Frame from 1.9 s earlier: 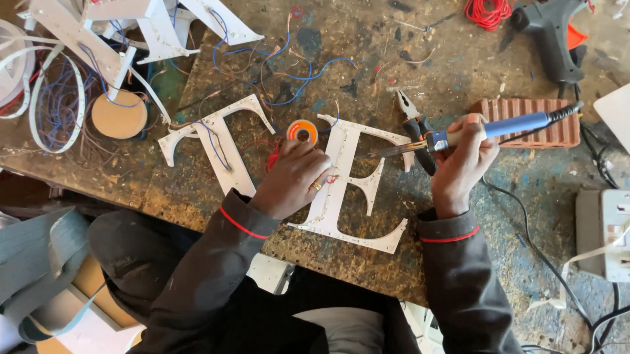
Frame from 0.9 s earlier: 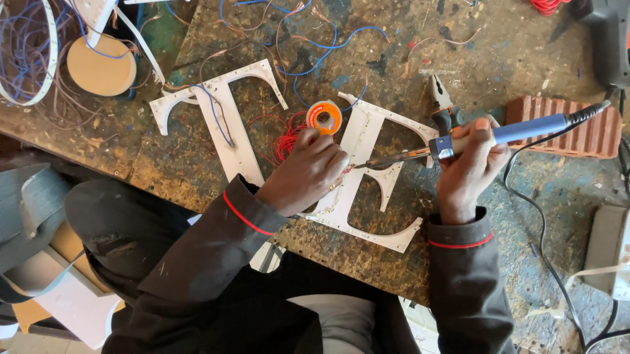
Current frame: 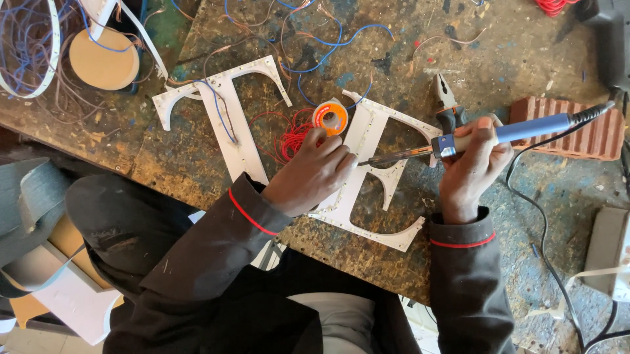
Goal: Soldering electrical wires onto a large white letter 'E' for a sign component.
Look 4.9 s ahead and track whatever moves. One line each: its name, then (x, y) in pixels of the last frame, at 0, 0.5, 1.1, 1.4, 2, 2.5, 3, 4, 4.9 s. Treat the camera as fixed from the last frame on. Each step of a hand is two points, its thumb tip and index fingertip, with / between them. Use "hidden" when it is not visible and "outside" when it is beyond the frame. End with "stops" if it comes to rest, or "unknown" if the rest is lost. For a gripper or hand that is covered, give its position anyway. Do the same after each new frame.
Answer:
blue-handled soldering iron: (474, 139) (478, 139) (490, 140) (494, 141) (490, 139) (411, 158) (402, 160) stops
orange spool of solder: (330, 118) (329, 118) (323, 96) stops
short piece of red wire: hidden hidden (351, 169) (348, 168) (351, 171) (356, 180) stops
left hand: (343, 159)/(341, 165) (342, 161)/(342, 164) (335, 164)/(338, 151) (348, 179)/(334, 179) (343, 177)/(342, 170) (347, 184)/(357, 197) (348, 186)/(358, 198) (346, 186)/(346, 179) (349, 180)/(349, 180)
right hand: (485, 119)/(457, 142) (490, 118)/(462, 141) (500, 121)/(470, 141) (503, 126)/(475, 143) (503, 132)/(482, 115) (369, 185)/(407, 176) (370, 182)/(394, 182) stops

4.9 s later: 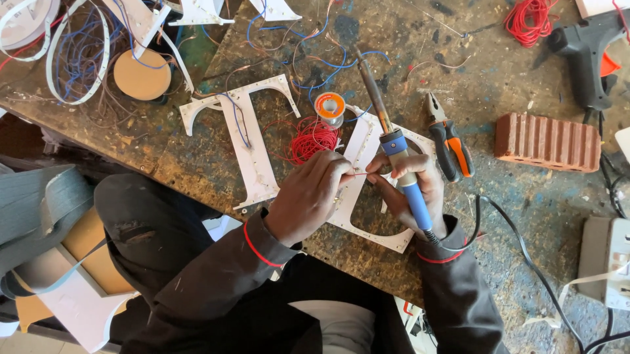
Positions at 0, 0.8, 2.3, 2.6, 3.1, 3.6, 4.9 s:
blue-handled soldering iron: (400, 159) (378, 166) (470, 152) stops
short piece of red wire: (359, 174) (351, 172) (353, 164) stops
left hand: (352, 173)/(353, 173) (344, 174)/(337, 176) (340, 174)/(349, 164) (344, 170)/(345, 164) (341, 173)/(348, 166) stops
right hand: (368, 176)/(389, 175) (360, 172)/(368, 175) (482, 139)/(465, 158) (481, 140)/(462, 160) (481, 141)/(462, 160) (477, 141)/(462, 160) (482, 138)/(463, 157)

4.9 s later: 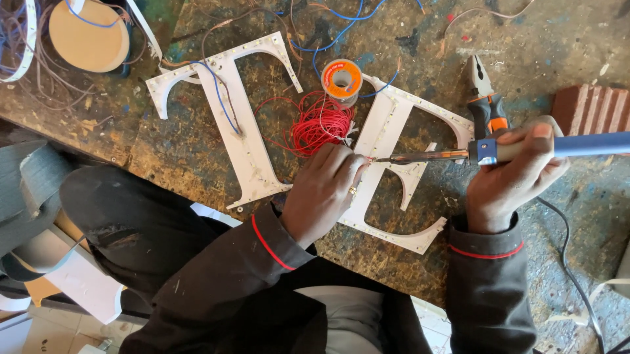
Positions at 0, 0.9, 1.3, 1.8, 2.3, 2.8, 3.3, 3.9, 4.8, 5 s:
left hand: (364, 167)/(363, 164) (367, 170)/(359, 169) (365, 170)/(366, 162) (368, 168)/(364, 164) (368, 171)/(368, 162) (368, 169)/(367, 163) (369, 168)/(366, 165) (369, 169)/(366, 165) (352, 164)/(342, 136) (350, 178)/(344, 141)

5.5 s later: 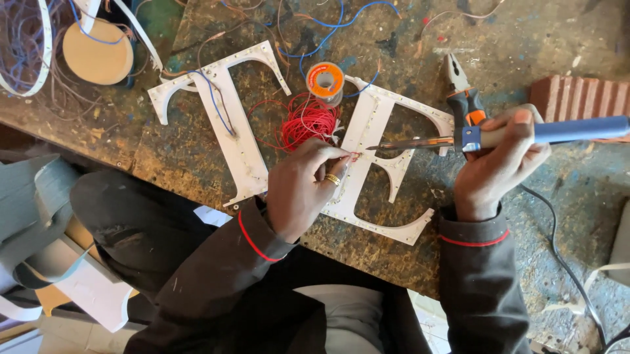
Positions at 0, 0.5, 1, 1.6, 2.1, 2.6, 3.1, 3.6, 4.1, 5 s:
blue-handled soldering iron: (502, 136) (504, 136) (502, 137) (480, 134) (472, 132) (468, 130) stops
orange spool of solder: (325, 83) (325, 83) (325, 83) (319, 95) stops
left hand: (346, 162)/(346, 155) (355, 167)/(337, 164) (304, 136)/(313, 137) (326, 152)/(323, 152) (326, 151)/(323, 150) (328, 152)/(326, 151) (327, 153)/(324, 151) (326, 153)/(322, 153) (328, 153)/(321, 153) (330, 150)/(324, 152)
right hand: (525, 115)/(491, 137) (523, 117)/(488, 136) (521, 118)/(485, 140) (500, 115)/(459, 133) (492, 116)/(453, 132) (486, 113)/(449, 130) stops

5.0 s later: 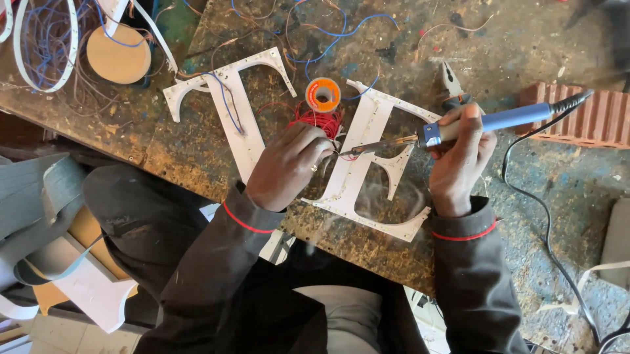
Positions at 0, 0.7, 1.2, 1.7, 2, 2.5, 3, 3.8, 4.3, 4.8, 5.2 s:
blue-handled soldering iron: (458, 129) (470, 126) (482, 128) (490, 129) (490, 122) (474, 109) (472, 118) (475, 120) (467, 124) stops
orange spool of solder: (323, 95) (306, 82) stops
left hand: (332, 147)/(326, 149) (322, 138)/(321, 125) (346, 170)/(338, 164) (346, 158)/(338, 156) (345, 160)/(340, 161) (354, 166)/(347, 167) (353, 158)/(347, 157) (353, 171)/(347, 173) stops
right hand: (473, 110)/(439, 128) (490, 111)/(452, 126) (505, 110)/(467, 128) (518, 112)/(477, 122) (518, 103)/(481, 119) (493, 83)/(459, 109) (494, 97)/(462, 119) (500, 99)/(465, 125) (487, 100)/(455, 128) stops

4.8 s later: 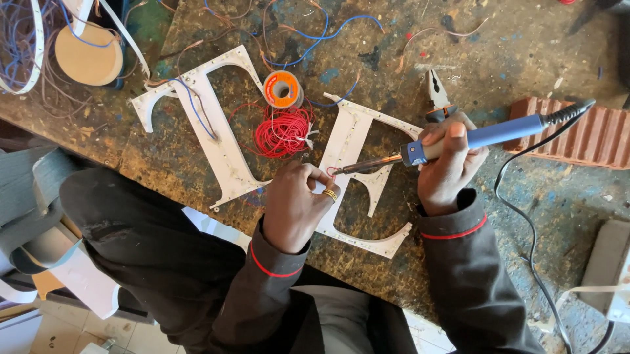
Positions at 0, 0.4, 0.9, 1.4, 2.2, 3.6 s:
blue-handled soldering iron: (444, 146) (445, 145) (443, 144) (442, 145) (456, 141) (455, 138)
left hand: (332, 187)/(326, 189) (331, 185)/(325, 188) (331, 184)/(324, 188) (332, 186)/(324, 189) (331, 186)/(325, 190) (322, 181)/(317, 179)
right hand: (462, 124)/(433, 148) (465, 123)/(435, 148) (462, 123)/(431, 146) (460, 123)/(430, 147) (485, 129)/(440, 139) (481, 127)/(447, 140)

